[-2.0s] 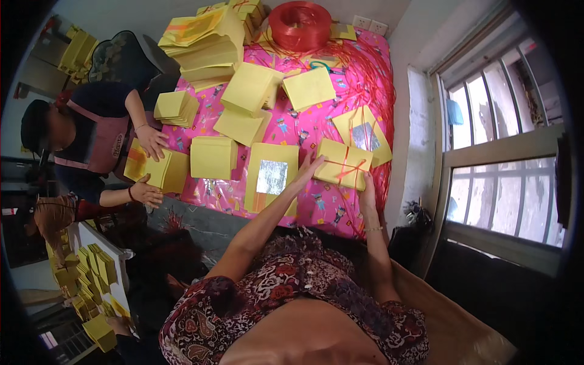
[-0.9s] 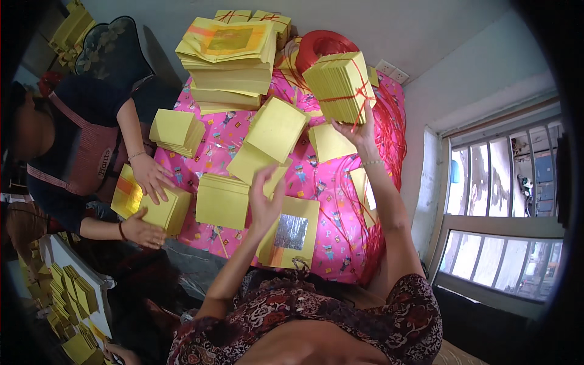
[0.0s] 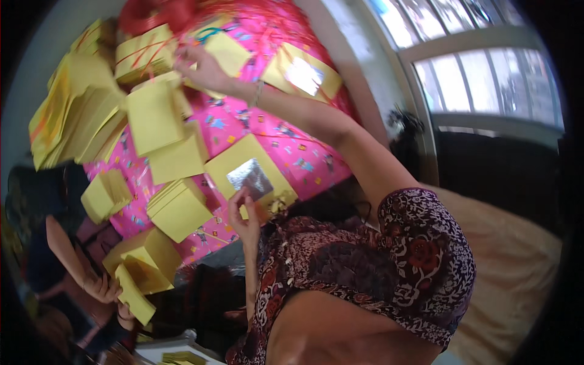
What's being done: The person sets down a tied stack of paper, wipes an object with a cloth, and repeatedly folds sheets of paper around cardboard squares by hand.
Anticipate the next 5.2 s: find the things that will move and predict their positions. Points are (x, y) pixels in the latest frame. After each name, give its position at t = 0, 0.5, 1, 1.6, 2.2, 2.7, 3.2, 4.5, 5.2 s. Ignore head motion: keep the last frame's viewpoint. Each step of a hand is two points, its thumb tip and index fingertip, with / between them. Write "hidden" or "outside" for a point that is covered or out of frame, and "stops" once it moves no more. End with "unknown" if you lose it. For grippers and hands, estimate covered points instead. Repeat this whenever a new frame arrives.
small crumpled white cloth: hidden hidden hidden (386, 132) (441, 193) hidden hidden hidden hidden
left hand: (247, 198)/(243, 189) (304, 150)/(307, 141) (377, 136)/(383, 131) (380, 127)/(381, 124) (428, 196)/(423, 190) outside outside outside/(420, 363) (434, 342)/(428, 340)
right hand: (176, 67)/(178, 56) (345, 150)/(348, 144) (394, 147)/(403, 131) (398, 141)/(401, 133) (449, 199)/(450, 188) outside/(441, 364) outside (457, 323)/(470, 329) (448, 303)/(452, 306)

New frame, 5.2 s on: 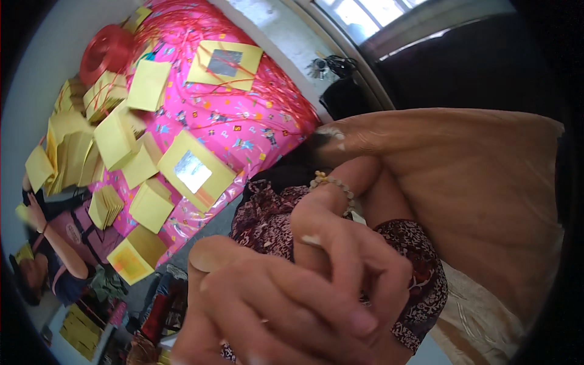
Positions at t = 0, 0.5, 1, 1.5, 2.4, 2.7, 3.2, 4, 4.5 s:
small crumpled white cloth: hidden (228, 120) (315, 84) hidden hidden hidden hidden hidden hidden
stack of yellow sheets with silver foil squares: (195, 171) (195, 171) (195, 171) (195, 171) (195, 171) (195, 171) (206, 139) (202, 143) (200, 142)
left hand: outside (230, 117)/(211, 105) (318, 84)/(316, 76) (335, 90)/(337, 89) (231, 147)/(226, 138) (203, 168)/(194, 171) (217, 163)/(208, 165) (214, 168)/(202, 169) (212, 165)/(202, 166)
right hand: (360, 312)/(376, 319) (277, 128)/(274, 122) (342, 95)/(340, 86) (346, 95)/(343, 88) (302, 101)/(296, 94) (249, 133)/(248, 119) (241, 139)/(236, 135) (232, 143)/(231, 140) (225, 142)/(230, 142)

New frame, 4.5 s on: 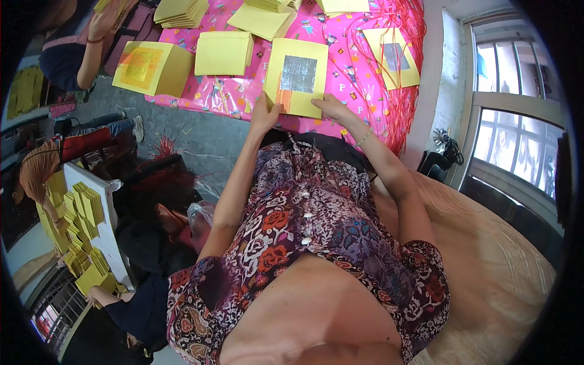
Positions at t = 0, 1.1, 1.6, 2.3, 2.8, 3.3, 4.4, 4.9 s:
stack of yellow sheets with silver foil squares: (297, 78) (294, 77) (293, 77) (293, 76) (293, 96) stops
folded yellow paper sheets: hidden hidden hidden hidden hidden (297, 75) (296, 71) (296, 59)
left hand: (279, 102)/(270, 93) (284, 120)/(260, 79) (284, 118)/(261, 80) (282, 116)/(263, 75) (278, 113)/(276, 83) (281, 110)/(285, 102) (277, 97)/(280, 83) (279, 68)/(274, 63)
right hand: (310, 100)/(310, 105) (306, 51)/(320, 30) (296, 47)/(303, 37) (296, 46)/(301, 33) (309, 106)/(311, 90) (307, 113)/(308, 98) (308, 89)/(316, 89) (315, 73)/(318, 69)

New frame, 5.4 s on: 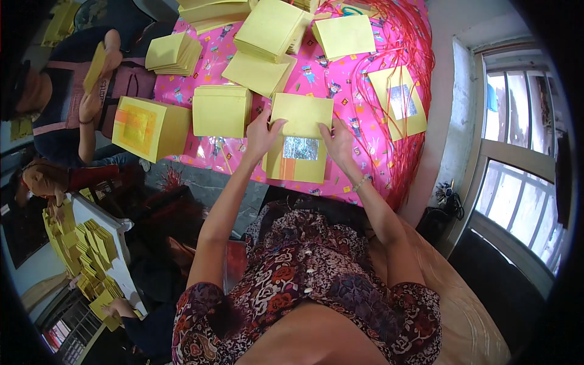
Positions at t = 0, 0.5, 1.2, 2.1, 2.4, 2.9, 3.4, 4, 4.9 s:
left hand: (285, 121)/(274, 118) (285, 124)/(270, 113) (286, 124)/(268, 115) (285, 116)/(278, 112) (287, 118)/(285, 113) (298, 120)/(286, 108) (300, 122)/(287, 111) (302, 132)/(290, 116) (287, 128)/(281, 116)
right hand: (321, 126)/(328, 125) (322, 130)/(329, 131) (321, 128)/(332, 132) (319, 120)/(328, 125) (317, 117)/(328, 122) (316, 114)/(326, 118) (311, 130)/(318, 126) (323, 137)/(327, 133) (310, 134)/(314, 127)

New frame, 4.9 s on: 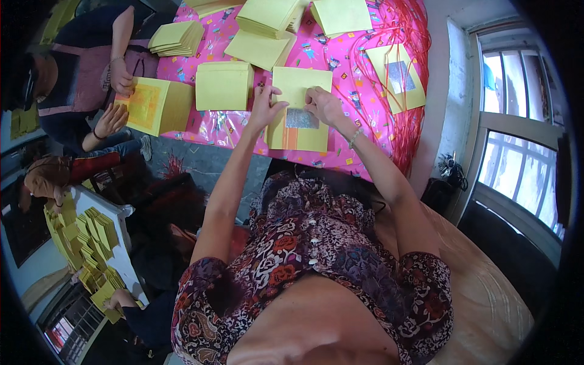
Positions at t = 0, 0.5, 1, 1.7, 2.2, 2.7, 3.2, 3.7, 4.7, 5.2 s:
folded yellow paper sheets: (301, 87) (299, 88) (308, 86) (331, 80) (360, 110) (370, 119) stops
folded yellow paper sheets: hidden hidden hidden hidden hidden hidden (301, 99) (300, 99) (301, 92) (300, 86)
left hand: (283, 103)/(276, 91) (278, 106)/(275, 97) (282, 89)/(265, 86) (300, 85)/(293, 75) (284, 128)/(279, 115) (285, 140)/(287, 123) (283, 136)/(286, 128) (284, 131)/(285, 129) (278, 101)/(275, 86) (281, 95)/(272, 86)
right hand: (306, 107)/(310, 101) (305, 111)/(309, 102) (306, 104)/(310, 94) (347, 87)/(347, 82) (372, 117)/(378, 114) (322, 135)/(325, 119) (311, 136)/(317, 129) (310, 130)/(316, 127) (317, 110)/(322, 97) (319, 97)/(328, 97)

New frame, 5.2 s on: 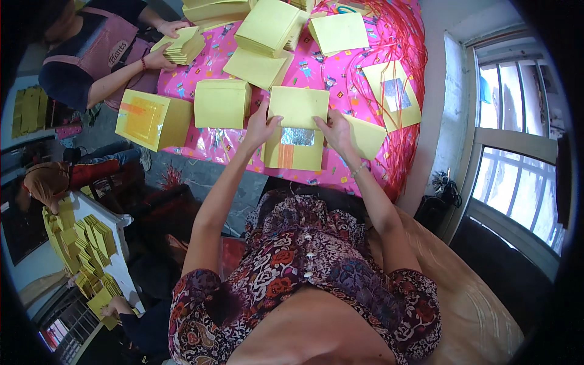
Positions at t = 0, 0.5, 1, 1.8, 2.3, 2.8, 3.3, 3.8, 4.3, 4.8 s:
left hand: (281, 116)/(272, 108) (279, 124)/(270, 112) (278, 128)/(268, 112) (279, 126)/(271, 112) (279, 121)/(271, 109) (277, 113)/(270, 102) (277, 111)/(274, 105) (294, 120)/(279, 106) (293, 123)/(279, 109) (291, 129)/(280, 113)
right hand: (316, 119)/(325, 119) (317, 127)/(324, 126) (316, 131)/(326, 132) (314, 129)/(325, 132) (312, 122)/(325, 127) (310, 116)/(323, 123) (310, 114)/(323, 119) (310, 113)/(324, 114) (308, 126)/(313, 122) (309, 130)/(314, 126)

